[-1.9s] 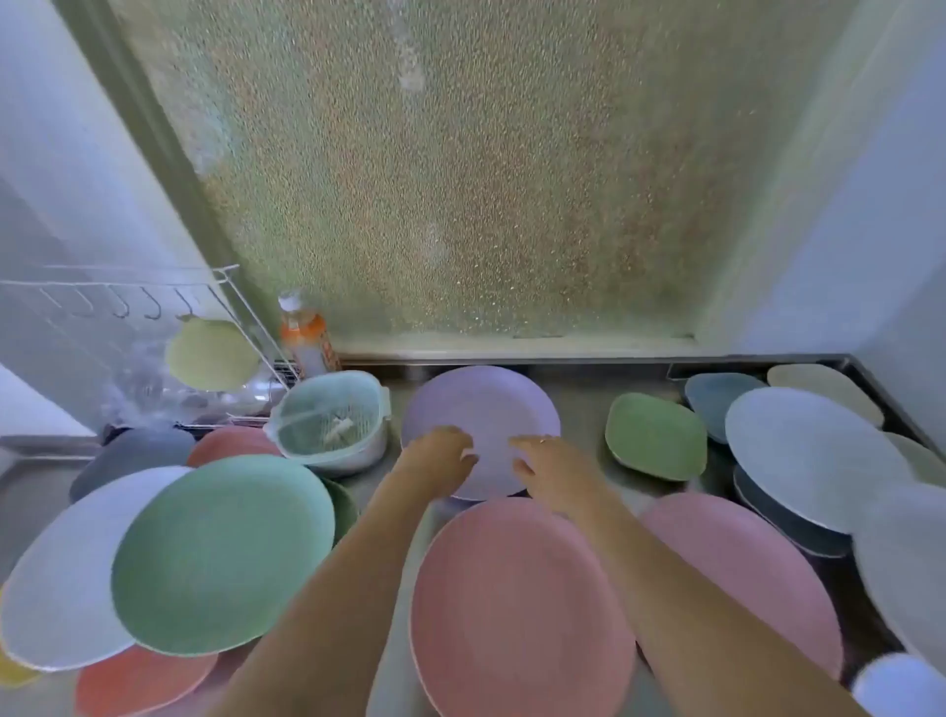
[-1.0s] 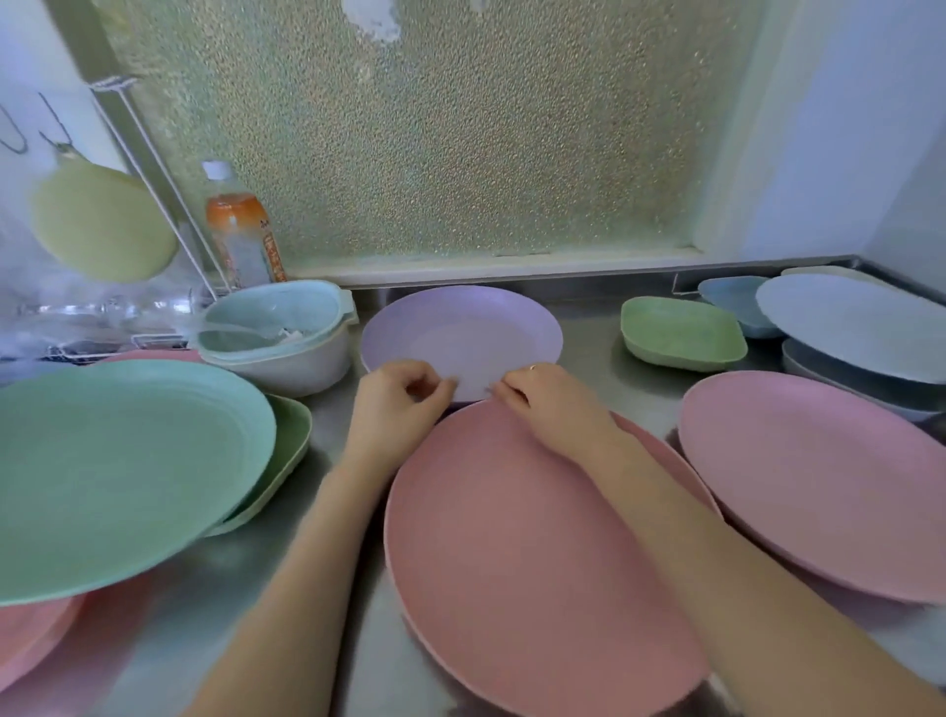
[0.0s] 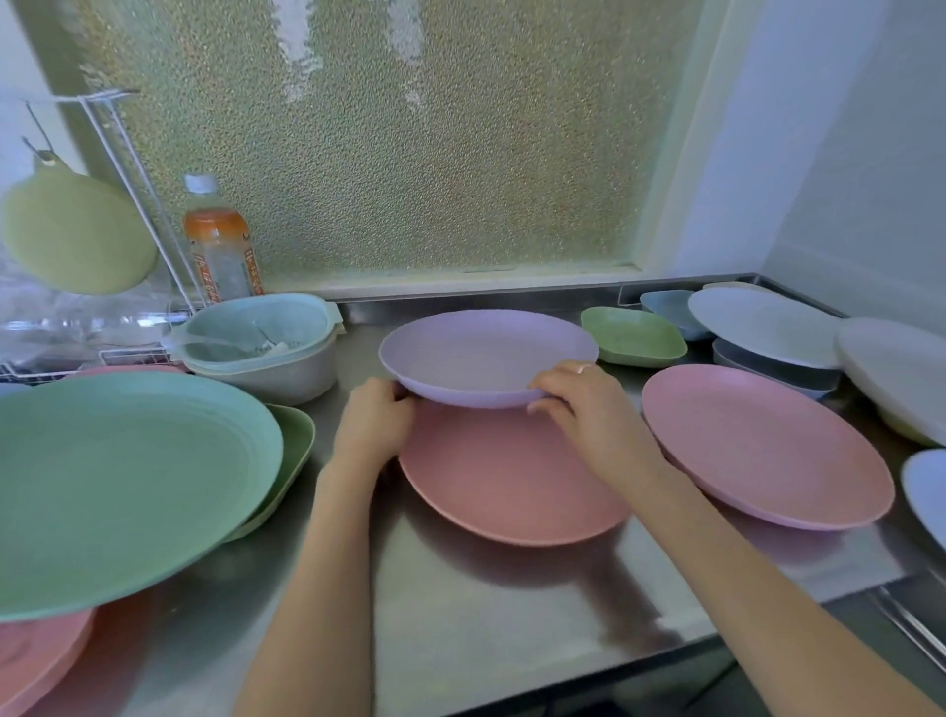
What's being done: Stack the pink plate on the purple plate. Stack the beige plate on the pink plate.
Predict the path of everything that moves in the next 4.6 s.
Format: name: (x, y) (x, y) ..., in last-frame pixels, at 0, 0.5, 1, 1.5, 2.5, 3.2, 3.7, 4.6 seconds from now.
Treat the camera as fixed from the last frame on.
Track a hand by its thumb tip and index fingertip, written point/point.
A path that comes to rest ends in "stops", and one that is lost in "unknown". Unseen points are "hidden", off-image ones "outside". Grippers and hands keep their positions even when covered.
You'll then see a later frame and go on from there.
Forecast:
large pink plate: (514, 466) (495, 511) (489, 536) (497, 537) (508, 539) (530, 533) (515, 527) (676, 524)
purple plate: (488, 356) (536, 409) (521, 439) (520, 442) (520, 442) (520, 442) (520, 442) (705, 509)
medium pink plate: (766, 445) (766, 445) (766, 445) (766, 445) (763, 442) (599, 397) (589, 431) (782, 440)
left hand: (409, 399)/(415, 417) (413, 392)/(424, 364) (425, 393)/(447, 385) (434, 397)/(456, 379) (428, 396)/(451, 379) (473, 395)/(499, 387) (479, 382)/(500, 377) (626, 397)/(652, 382)
right hand: (533, 401)/(538, 409) (589, 501)/(570, 498) (567, 530)/(546, 505) (566, 511)/(540, 477) (686, 460)/(703, 430) (594, 453)/(577, 449) (559, 502)/(550, 508) (769, 498)/(754, 531)

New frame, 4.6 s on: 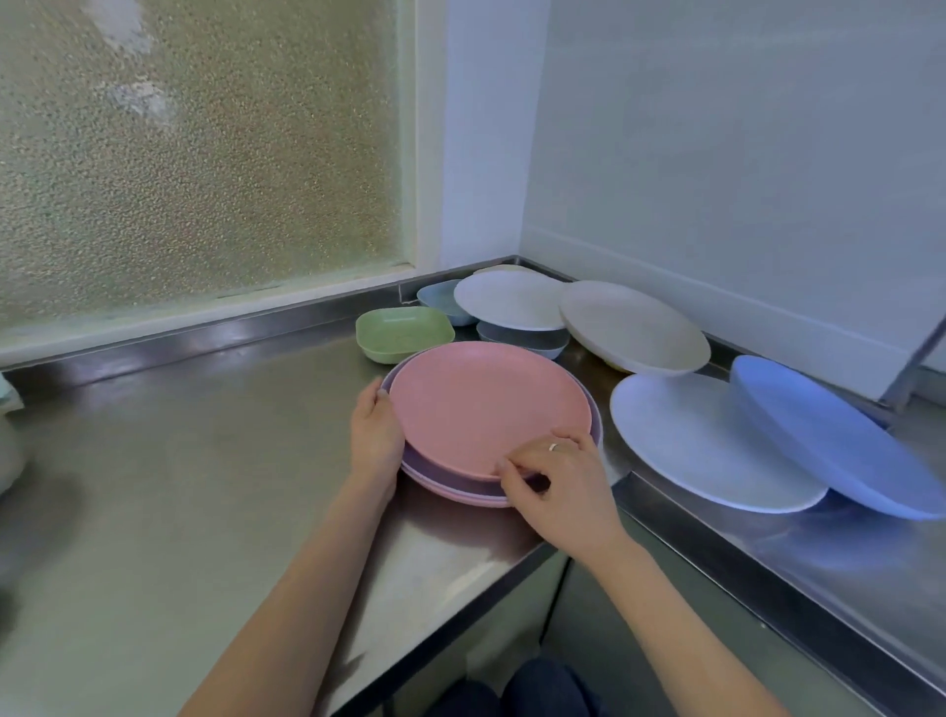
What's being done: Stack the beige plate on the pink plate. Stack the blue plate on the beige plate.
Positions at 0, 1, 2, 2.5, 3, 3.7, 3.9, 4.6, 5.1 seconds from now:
large pink plate: (466, 500) (504, 500) (493, 499) (502, 500) (505, 498) (501, 498) (494, 497) (476, 496) (475, 494)
purple plate: (458, 485) (499, 488) stops
medium pink plate: (489, 408) (498, 474) stops
beige plate: (634, 327) (632, 322) (507, 394) (499, 409) stops
blue plate: (838, 436) (838, 436) (838, 436) (838, 436) (842, 434) (676, 362) (583, 358) (502, 395) (504, 398)
left hand: (390, 398)/(414, 376) (417, 421)/(436, 364) (409, 394)/(422, 368) (410, 381)/(427, 366) (416, 388)/(440, 371) (411, 388)/(433, 373) (405, 386)/(435, 384) (397, 385)/(428, 400) (403, 388)/(435, 378)
right hand: (504, 457)/(506, 488) (638, 362)/(616, 362) (534, 452)/(498, 438) (601, 391)/(582, 377) (758, 434)/(772, 400) (670, 433)/(634, 396) (587, 433)/(548, 403) (511, 460)/(474, 439) (500, 454)/(474, 441)

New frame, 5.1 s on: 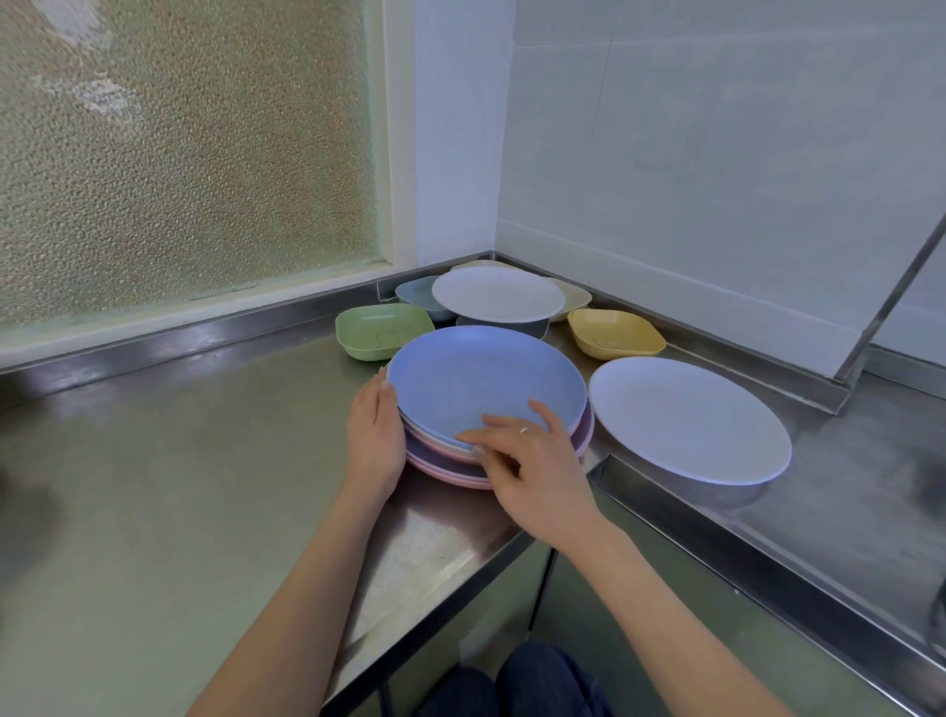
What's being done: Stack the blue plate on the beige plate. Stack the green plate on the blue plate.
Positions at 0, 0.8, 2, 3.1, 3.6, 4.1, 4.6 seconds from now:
large pink plate: (461, 483) (479, 487) (215, 629) (228, 615) (241, 609) (231, 617) (220, 625)
purple plate: (458, 470) (479, 475) (192, 663) outside stops
medium pink plate: (454, 457) (479, 465) (180, 664) outside stops
beige plate: (443, 446) (478, 458) (193, 602) (195, 616) hidden hidden hidden
blue plate: (486, 386) (480, 388) (115, 606) outside stops
green plate: hidden hidden outside outside (159, 480) (175, 482) (175, 482)
left hand: (386, 383)/(418, 372) (380, 412)/(400, 367) outside outside (200, 559)/(213, 538) (11, 531)/outside outside
right hand: (484, 442)/(458, 431) (558, 413)/(570, 372) (300, 475)/(305, 420) (298, 467)/(306, 416) (312, 455)/(303, 412) (311, 450)/(311, 405) (294, 458)/(303, 406)

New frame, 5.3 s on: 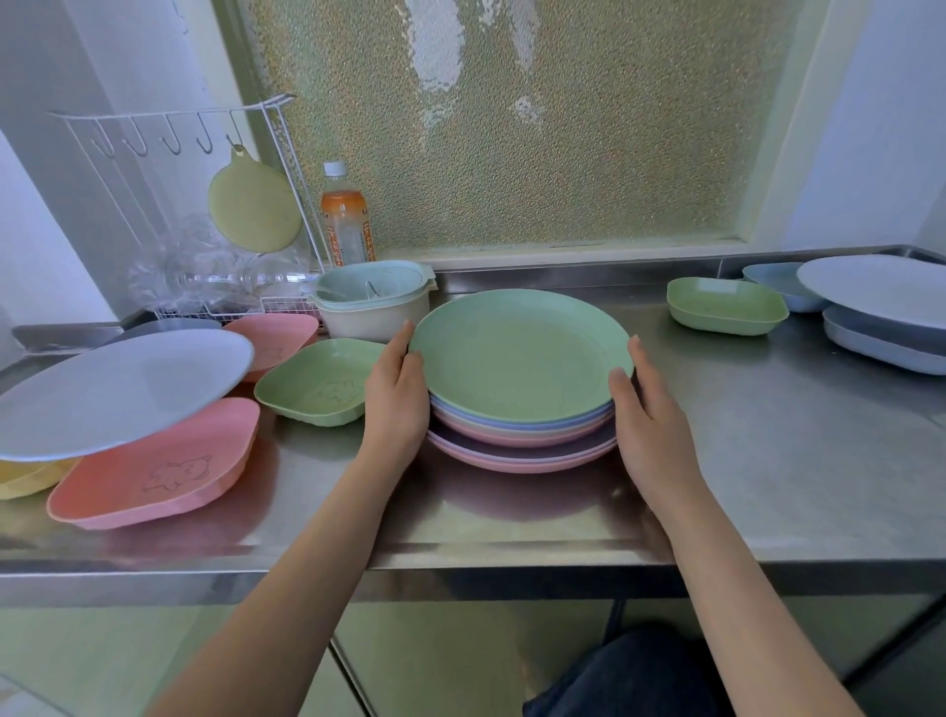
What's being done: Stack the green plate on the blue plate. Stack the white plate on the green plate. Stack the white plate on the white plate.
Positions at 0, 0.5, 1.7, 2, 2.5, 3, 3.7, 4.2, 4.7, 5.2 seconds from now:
large pink plate: (520, 469) (514, 469) (536, 469) (538, 468) (540, 468) (533, 467) (737, 486) (785, 468) (793, 481) (803, 490)
purple plate: (520, 454) (520, 454) (520, 454) (520, 454) (520, 454) (530, 452) (778, 452) (836, 407) (846, 404) (842, 398)
medium pink plate: (520, 442) (520, 442) (520, 442) (520, 442) (520, 442) (529, 438) (785, 434) (845, 395) (847, 394) (839, 394)
blue plate: (522, 429) (522, 429) (522, 429) (522, 429) (522, 429) (525, 424) (789, 417) (853, 382) (854, 385) (839, 385)
white plate: (118, 393) (104, 392) (480, 319) (520, 351) (516, 350) (524, 350) (763, 353) (836, 342) (837, 352) (804, 425)
left hand: (408, 355)/(405, 321) (215, 377)/(201, 363) (493, 381)/(528, 361) (525, 396)/(565, 378) (537, 410)/(560, 384) (433, 361)/(435, 323) (654, 360)/(671, 327) (699, 288)/(724, 305) (697, 313)/(720, 295) (704, 320)/(727, 295)
right hand: (619, 365)/(633, 329) (621, 363)/(639, 330) (624, 364)/(641, 332) (638, 364)/(647, 328) (633, 366)/(638, 329) (641, 369)/(650, 333) (918, 407)/(936, 370) outside outside outside

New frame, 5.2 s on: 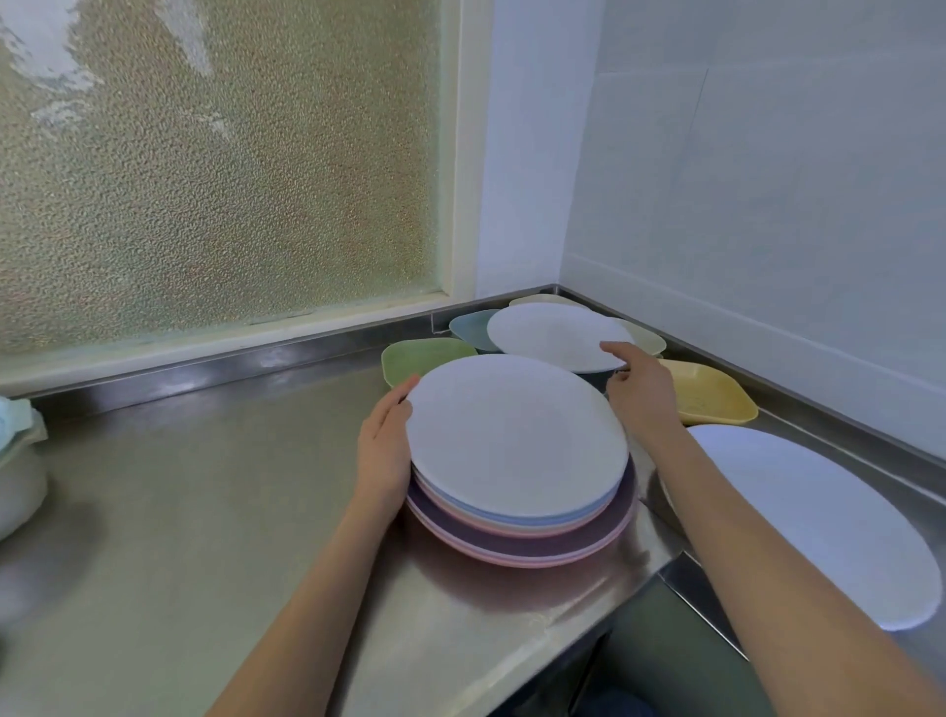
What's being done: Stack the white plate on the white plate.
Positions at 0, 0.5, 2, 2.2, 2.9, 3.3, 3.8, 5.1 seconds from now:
large pink plate: (520, 563) (523, 566) (509, 558) (507, 557) (507, 554) (505, 554) (476, 551) (491, 556)
white plate: (559, 334) (560, 333) (515, 425) stops
white plate: (813, 520) (813, 520) (813, 520) (813, 520) (798, 519) (729, 473) (518, 414) (512, 426)
right hand: (624, 377)/(604, 344) (593, 364)/(580, 361) (598, 505)/(566, 472) (595, 509)/(560, 478) (706, 538)/(689, 498) (726, 518)/(688, 469) (520, 469)/(486, 443) (538, 448)/(523, 422)

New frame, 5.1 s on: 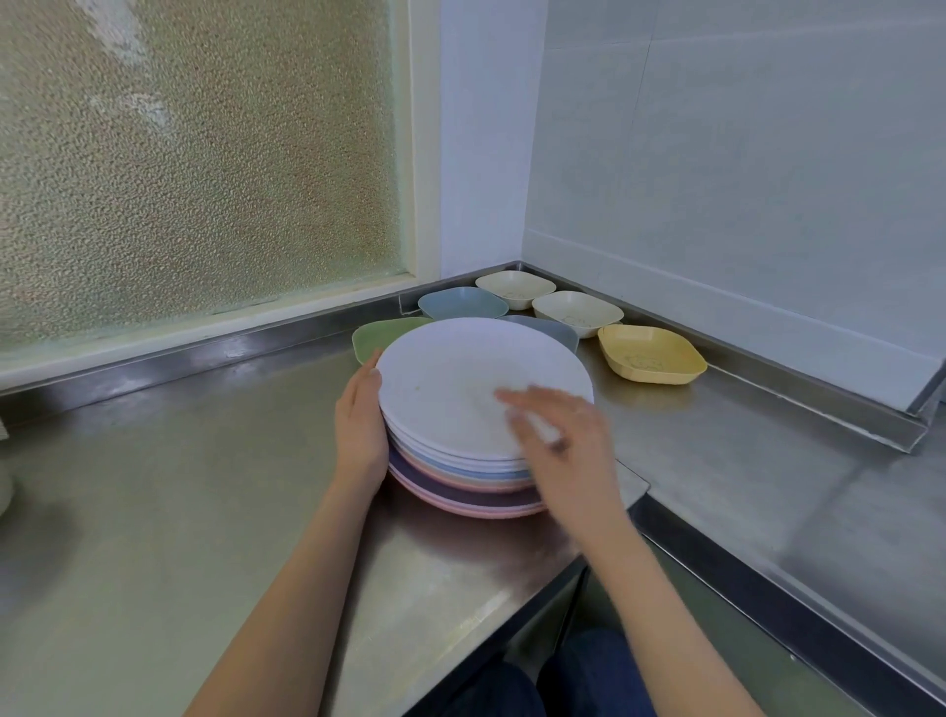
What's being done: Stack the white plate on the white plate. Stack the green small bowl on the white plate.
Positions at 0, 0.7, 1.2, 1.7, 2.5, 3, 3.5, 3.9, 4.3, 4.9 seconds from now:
large pink plate: (473, 514) (488, 519) (359, 627) (202, 703) (217, 683) (211, 678) (214, 683) (231, 668) (207, 686) (221, 669)
purple plate: (473, 501) (485, 509) (337, 673) outside (175, 715) stops
medium pink plate: (473, 489) (484, 497) (336, 649) outside (176, 689) stops
blue plate: (473, 478) (484, 484) (335, 624) (143, 711) (178, 651) stops
white plate: (485, 387) (483, 393) (327, 471) (125, 542) (148, 526) stops
small green bowl: hidden outside outside outside outside outside outside (177, 482) (167, 494) (167, 494)
left hand: (382, 373)/(397, 354) (384, 384)/(394, 359) (172, 496)/(192, 443) outside outside outside outside (108, 602)/(138, 559) outside outside
right hand: (510, 405)/(495, 384) (569, 405)/(573, 359) (440, 460)/(435, 399) (272, 491)/(272, 430) (293, 439)/(266, 413) (283, 434)/(263, 410) (279, 435)/(243, 425) (291, 431)/(252, 423) (292, 439)/(233, 449) (292, 437)/(258, 418)

